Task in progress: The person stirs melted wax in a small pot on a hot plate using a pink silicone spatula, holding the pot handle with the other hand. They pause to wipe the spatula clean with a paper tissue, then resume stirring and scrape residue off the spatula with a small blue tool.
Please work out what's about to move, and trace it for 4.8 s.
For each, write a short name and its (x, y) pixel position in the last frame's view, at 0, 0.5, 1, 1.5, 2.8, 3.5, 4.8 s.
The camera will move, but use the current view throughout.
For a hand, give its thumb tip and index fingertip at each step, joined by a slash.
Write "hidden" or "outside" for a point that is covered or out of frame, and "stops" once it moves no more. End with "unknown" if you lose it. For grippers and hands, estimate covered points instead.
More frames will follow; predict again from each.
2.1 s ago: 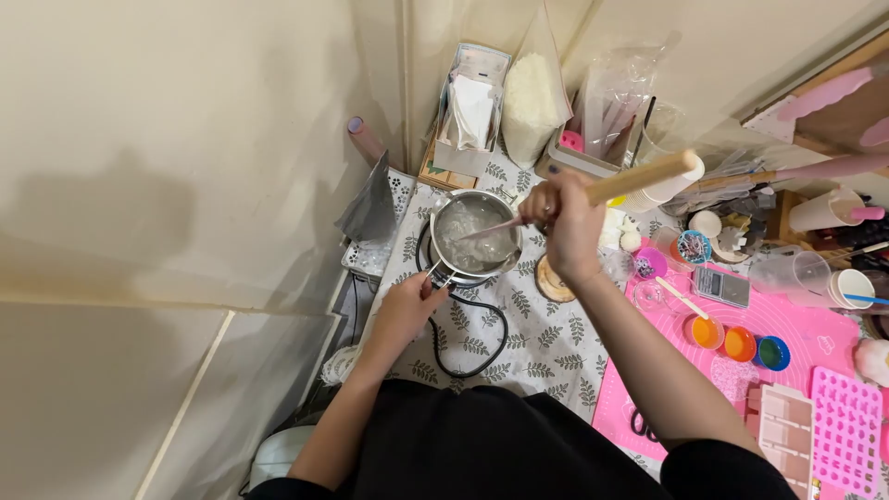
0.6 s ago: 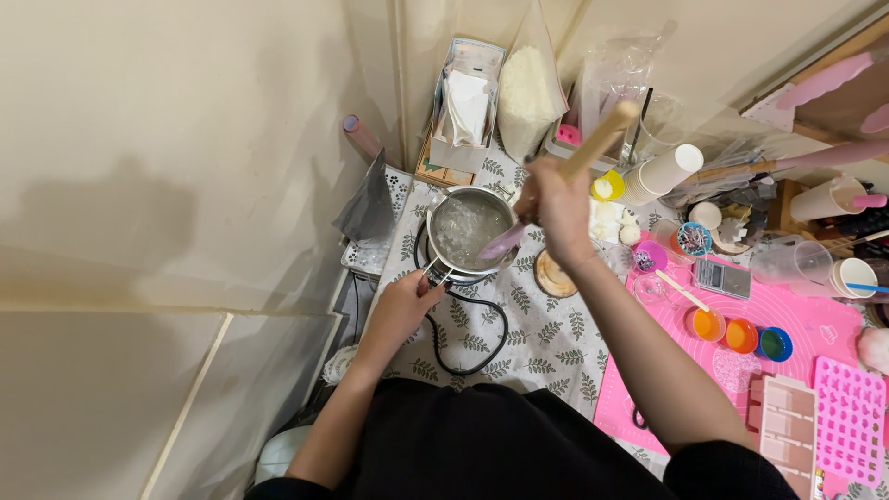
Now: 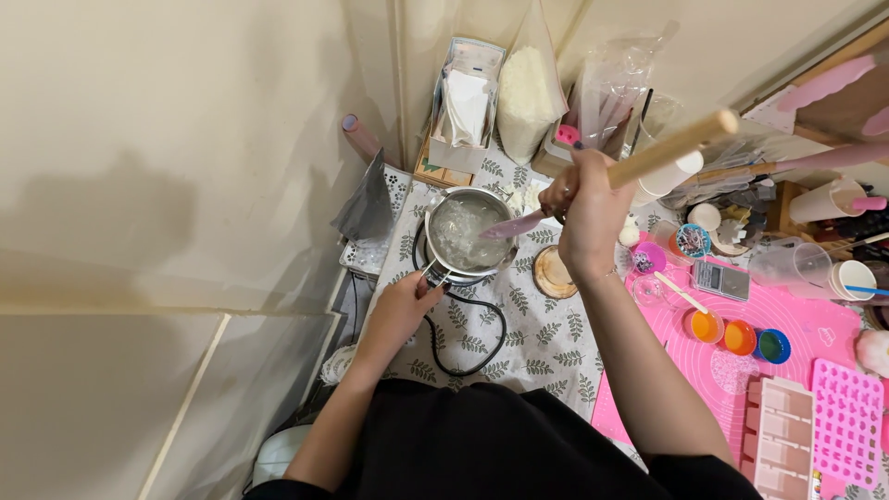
pink silicone spatula with wooden handle: (590, 186) (557, 202) (529, 200) (519, 211) (558, 190) (545, 217) (491, 210)
right hand: (582, 151)/(579, 188) (550, 170)/(535, 194) (514, 176)/(503, 206) (501, 189)/(495, 215) (536, 162)/(538, 198) (538, 192)/(528, 216) (470, 200)/(473, 213)

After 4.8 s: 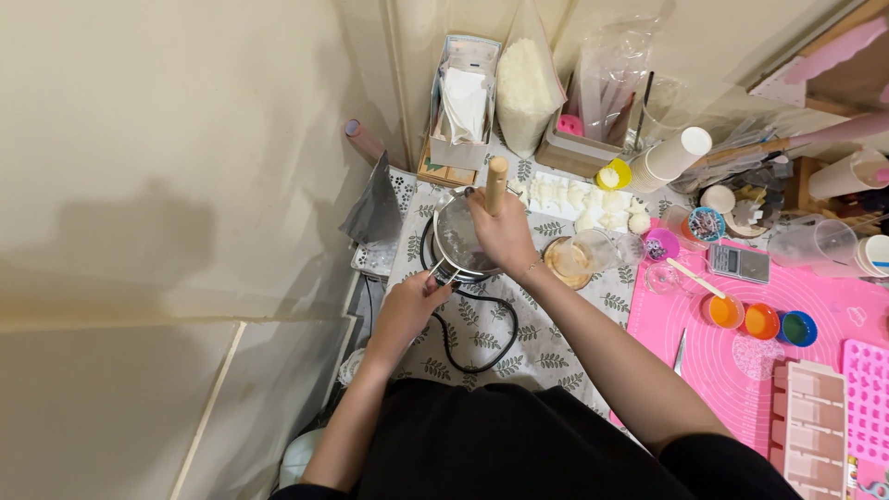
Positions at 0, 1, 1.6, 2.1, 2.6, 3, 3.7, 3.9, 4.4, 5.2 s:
pink silicone spatula with wooden handle: (493, 208) (530, 182) (520, 197) (568, 202) (517, 222) (552, 225) (582, 184) (562, 170) (550, 183) (576, 261)
left hand: (450, 289)/(429, 300) (446, 290)/(425, 301) (445, 292)/(424, 302) (447, 294)/(425, 304) (445, 295)/(426, 303) (444, 296)/(424, 305) (445, 292)/(421, 305) (445, 292)/(420, 305) (446, 290)/(421, 304) (439, 295)/(409, 265)
right hand: (471, 200)/(475, 213) (500, 170)/(506, 193) (502, 178)/(494, 204) (573, 167)/(571, 190) (503, 194)/(500, 222) (554, 192)/(545, 219) (573, 149)/(575, 189) (549, 134)/(546, 173) (540, 149)/(536, 184) (615, 253)/(605, 262)

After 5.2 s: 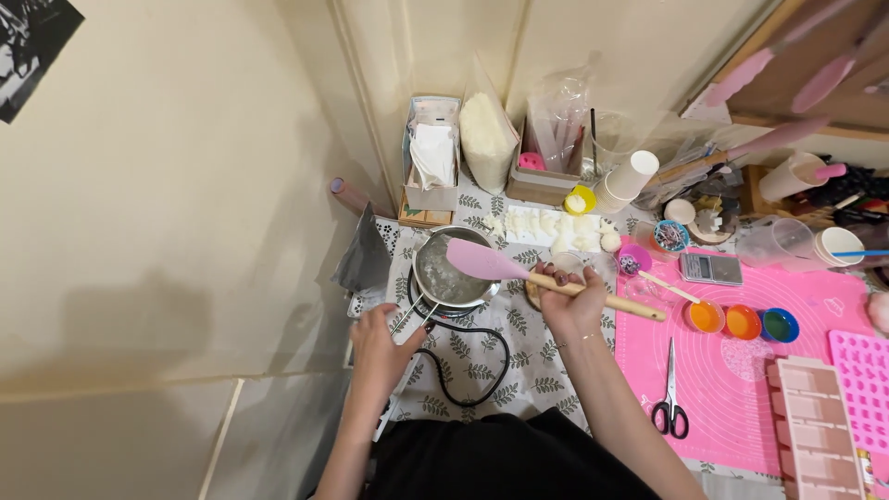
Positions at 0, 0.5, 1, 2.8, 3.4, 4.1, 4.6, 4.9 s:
pink silicone spatula with wooden handle: (550, 283) (558, 292) (523, 307) (409, 326) (481, 347) (422, 363) (438, 353) (444, 350)
small blue tool with white tip: (858, 253) (858, 253) (858, 253) outside (666, 267) (586, 304) (588, 331) (605, 335)
left hand: (422, 333)/(391, 307) (455, 329)/(461, 327) (491, 303)/(512, 301) (391, 351)/(392, 355) (462, 356)/(462, 344) (420, 369)/(425, 355) (434, 363)/(428, 346) (439, 360)/(427, 344)
right hand: (586, 271)/(576, 282) (595, 276)/(568, 288) (510, 306)/(512, 286) outside (702, 290)/(692, 290) (607, 313)/(579, 303) (603, 359)/(587, 352) (625, 364)/(608, 356)

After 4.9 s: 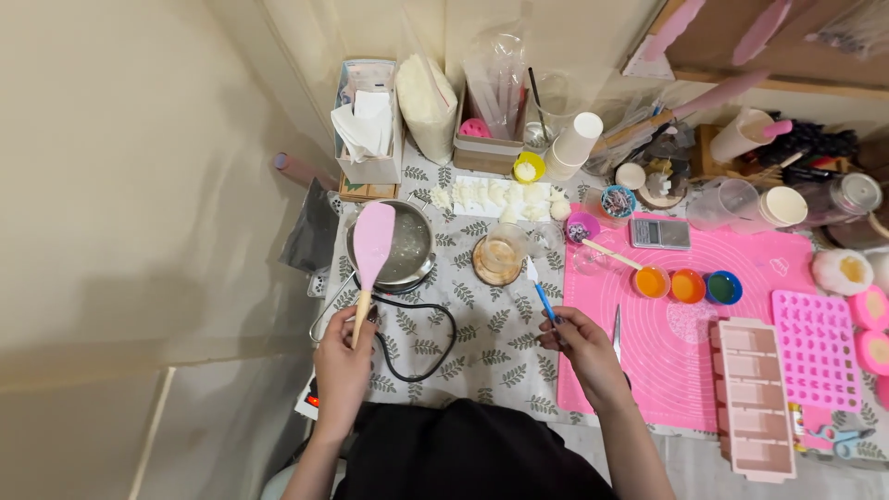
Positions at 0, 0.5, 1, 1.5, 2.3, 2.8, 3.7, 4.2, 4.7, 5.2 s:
pink silicone spatula with wooden handle: (361, 311) (375, 317) (401, 318) (469, 293) (540, 265) (528, 251) (539, 237) stops
small blue tool with white tip: (543, 296) (555, 303) (552, 310) (562, 322) (601, 307) (586, 286) (712, 317) (832, 234) (850, 231) (887, 329)
short stack of white paper cups: (778, 208) (778, 208) (778, 208) (778, 208) (778, 208) (778, 208) (778, 208) (778, 208) (851, 229) outside
left hand: (370, 323)/(361, 309) (380, 327)/(379, 316) (400, 322)/(410, 317) (471, 307)/(479, 290) (551, 289)/(554, 287) (501, 364)/(505, 359) (512, 313)/(513, 290) (803, 302)/(799, 272) (798, 302)/(791, 271) outside/(884, 270)
right hand: (560, 323)/(545, 316) (578, 328)/(564, 322) (579, 334)/(565, 327) (571, 346)/(552, 343) (590, 318)/(585, 329) (578, 302)/(576, 299) (702, 347)/(693, 332) (824, 245)/(810, 249) (857, 239)/(842, 246) outside/(884, 312)

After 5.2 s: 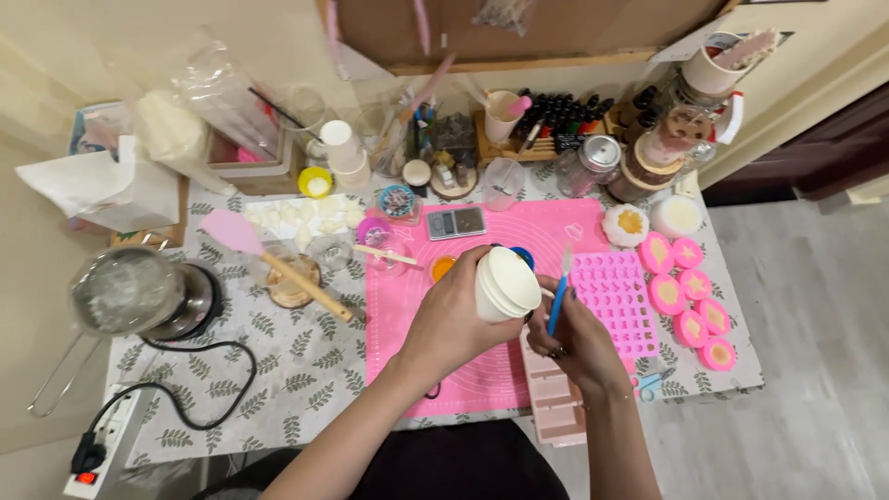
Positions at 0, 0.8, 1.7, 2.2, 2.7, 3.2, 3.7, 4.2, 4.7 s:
small blue tool with white tip: (560, 294) (445, 317) (434, 334) (428, 299) (407, 296) (425, 310) (469, 300) (423, 315) (456, 311)
short stack of white paper cups: (504, 285) (340, 329) (309, 332) (338, 345) (331, 343) (318, 352) (298, 340) (320, 344) (318, 333)
left hand: (519, 320)/(491, 248) (379, 355)/(349, 281) (356, 359)/(328, 290) (378, 375)/(345, 292) (373, 365)/(333, 291) (360, 380)/(340, 308) (343, 370)/(325, 303) (360, 376)/(343, 305) (358, 362)/(328, 290)
right hand: (567, 287)/(530, 283) (451, 326)/(447, 317) (446, 338)/(444, 324) (449, 283)/(416, 303) (424, 310)/(416, 298) (439, 319)/(429, 322) (480, 312)/(467, 299) (439, 328)/(427, 310) (448, 326)/(438, 310)

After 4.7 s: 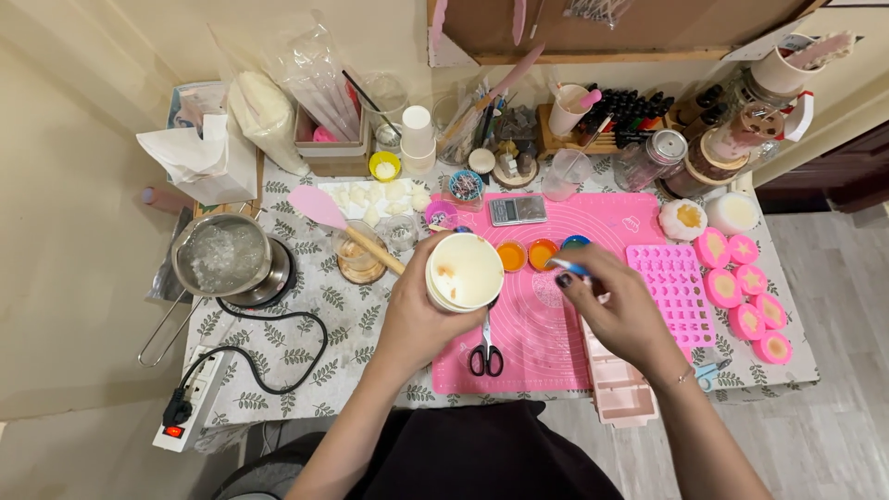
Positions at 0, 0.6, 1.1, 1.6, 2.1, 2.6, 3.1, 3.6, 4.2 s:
small blue tool with white tip: (572, 268) (509, 301) (587, 276) (629, 249) (649, 187) (665, 205) (583, 267) (533, 314) (336, 242)
short stack of white paper cups: (463, 274) (453, 275) (524, 264) (612, 240) (629, 188) (613, 192) stops
white paper tissue: (186, 150) (186, 150) (186, 150) (186, 150) (186, 150) (186, 150) (169, 163) (151, 117) (160, 153)
left hand: (486, 308)/(458, 240) (474, 305)/(447, 241) (534, 297)/(502, 234) (598, 265)/(587, 216) (519, 321)/(477, 280) (266, 304)/(236, 283) (160, 206)/(122, 154) (116, 105)/(115, 101) (92, 154)/(122, 148)
right hand: (564, 282)/(552, 267) (508, 303)/(529, 325) (568, 287)/(559, 288) (618, 256)/(608, 265) (640, 188)/(639, 208) (655, 200)/(662, 212) (569, 276)/(572, 277) (516, 326)/(522, 320) (314, 262)/(321, 222)

